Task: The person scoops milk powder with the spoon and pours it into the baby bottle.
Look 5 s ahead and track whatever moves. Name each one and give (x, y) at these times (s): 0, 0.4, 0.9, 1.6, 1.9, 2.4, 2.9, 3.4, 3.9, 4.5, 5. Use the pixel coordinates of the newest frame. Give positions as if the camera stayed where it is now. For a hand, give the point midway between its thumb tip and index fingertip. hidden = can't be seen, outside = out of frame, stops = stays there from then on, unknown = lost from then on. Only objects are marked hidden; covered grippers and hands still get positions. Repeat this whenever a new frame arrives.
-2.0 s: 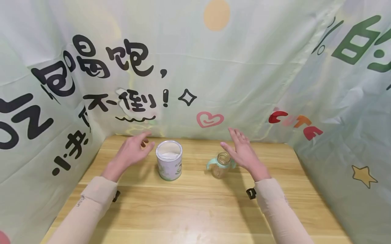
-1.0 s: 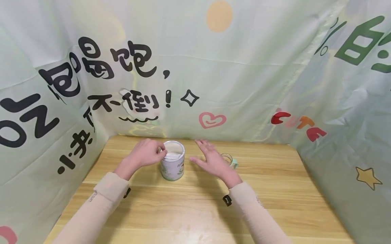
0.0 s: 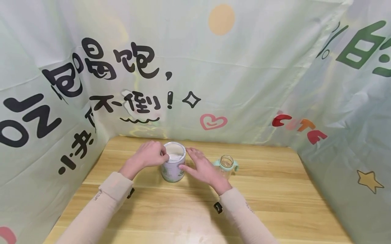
white plastic measuring spoon: hidden hidden hidden hidden (175, 157) (176, 158) (175, 156) (174, 155) (173, 153) (170, 151) (168, 151)
left hand: (167, 160) (166, 159) (166, 158) (168, 157) (173, 155) (173, 160) (174, 162) (174, 155) (173, 152) (169, 148) (168, 149)

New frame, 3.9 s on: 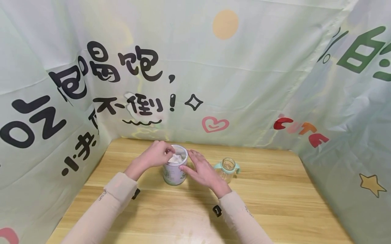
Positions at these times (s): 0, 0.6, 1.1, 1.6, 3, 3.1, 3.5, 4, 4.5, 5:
white plastic measuring spoon: (175, 155) (173, 153) (170, 153) (169, 154) (169, 156) (168, 156) (167, 156) (170, 155) (170, 152) (169, 151)
left hand: (176, 154) (172, 150) (170, 151) (170, 149) (165, 151) (164, 151) (163, 151) (162, 148) stops

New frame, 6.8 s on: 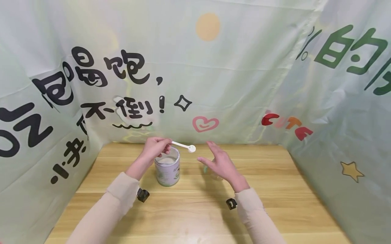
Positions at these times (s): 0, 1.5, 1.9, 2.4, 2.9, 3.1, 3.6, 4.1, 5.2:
white plastic measuring spoon: (184, 146) (206, 149) (209, 150) (211, 150) (213, 152) stops
left hand: (175, 142) (199, 144) (202, 146) (205, 147) (206, 149) (207, 150) stops
right hand: (206, 151) (226, 159) stops

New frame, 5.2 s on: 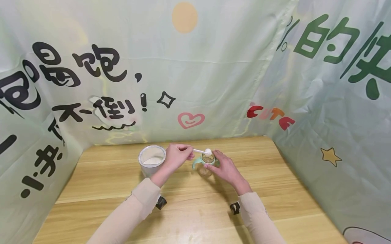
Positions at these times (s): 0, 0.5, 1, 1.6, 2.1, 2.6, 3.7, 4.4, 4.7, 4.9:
white plastic measuring spoon: (202, 152) (202, 152) (203, 153) (203, 152) (202, 152) (200, 150) (180, 139) (162, 139) (157, 140) (153, 140)
left hand: (196, 150) (196, 150) (196, 151) (196, 152) (194, 150) (192, 148) (171, 138) (152, 139) (146, 140) (142, 140)
right hand: (211, 158) (211, 159) (211, 159) (211, 159) (211, 159) (211, 159) (202, 153) (189, 152) (183, 152) (179, 152)

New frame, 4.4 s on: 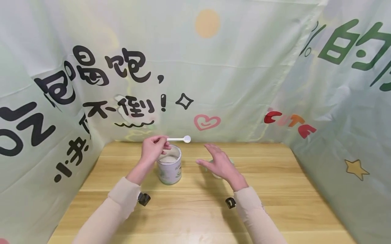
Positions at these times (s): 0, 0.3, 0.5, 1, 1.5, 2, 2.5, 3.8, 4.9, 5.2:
white plastic measuring spoon: (179, 139) (174, 139) (170, 139) (164, 142) (163, 145) (163, 148) (165, 152) (168, 157) (165, 157) (163, 156)
left hand: (169, 138) (164, 138) (160, 139) (153, 141) (152, 143) (153, 146) (160, 150) (166, 156) (164, 153) (161, 150)
right hand: (204, 153) (198, 153) (195, 152) (186, 154) (182, 155) (179, 156) stops

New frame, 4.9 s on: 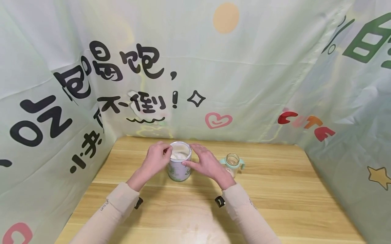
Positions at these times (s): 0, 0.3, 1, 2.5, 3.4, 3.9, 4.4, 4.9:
white plastic measuring spoon: (175, 155) (173, 153) (174, 151) (177, 145) (194, 142) (203, 143) (211, 145) (219, 146)
left hand: (175, 150) (171, 147) (166, 145) (168, 142) (185, 138) (195, 140) (204, 142) (211, 142)

